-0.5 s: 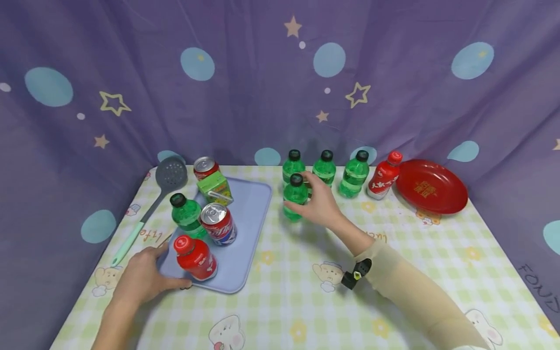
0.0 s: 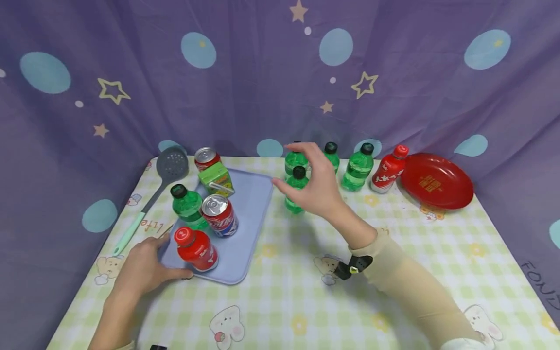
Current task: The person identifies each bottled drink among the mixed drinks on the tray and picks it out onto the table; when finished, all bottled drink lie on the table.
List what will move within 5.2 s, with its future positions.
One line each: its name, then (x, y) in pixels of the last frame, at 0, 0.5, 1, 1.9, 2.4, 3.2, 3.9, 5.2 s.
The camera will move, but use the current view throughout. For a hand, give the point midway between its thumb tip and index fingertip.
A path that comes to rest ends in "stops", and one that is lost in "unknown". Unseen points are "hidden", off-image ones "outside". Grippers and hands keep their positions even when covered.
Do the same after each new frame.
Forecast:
red bottle with red cap: (197, 249) (197, 249) (197, 249) (196, 248) (197, 247) (239, 231) (296, 213) (333, 191)
right hand: (272, 164) (206, 207) (188, 232) (186, 246) (185, 246) (229, 231) (287, 212) (324, 190)

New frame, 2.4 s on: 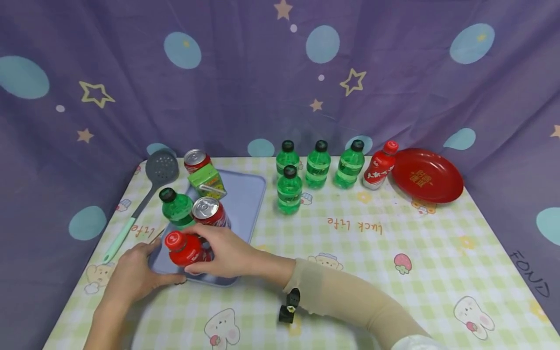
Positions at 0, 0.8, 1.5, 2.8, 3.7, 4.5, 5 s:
red bottle with red cap: (188, 251) (230, 233) (288, 213) (325, 190) stops
right hand: (176, 251) (220, 233) (279, 212) (316, 188) (315, 183) (317, 157) (257, 147)

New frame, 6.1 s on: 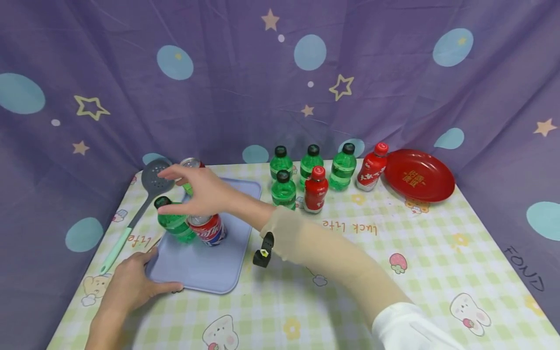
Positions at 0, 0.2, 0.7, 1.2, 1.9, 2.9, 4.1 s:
green soda bottle with black cap: (176, 221) (176, 221) (176, 221) (175, 219) (162, 202) (252, 174) (361, 161)
right hand: (153, 193) (151, 200) (149, 212) (155, 216) (142, 197) (238, 169) (351, 156)

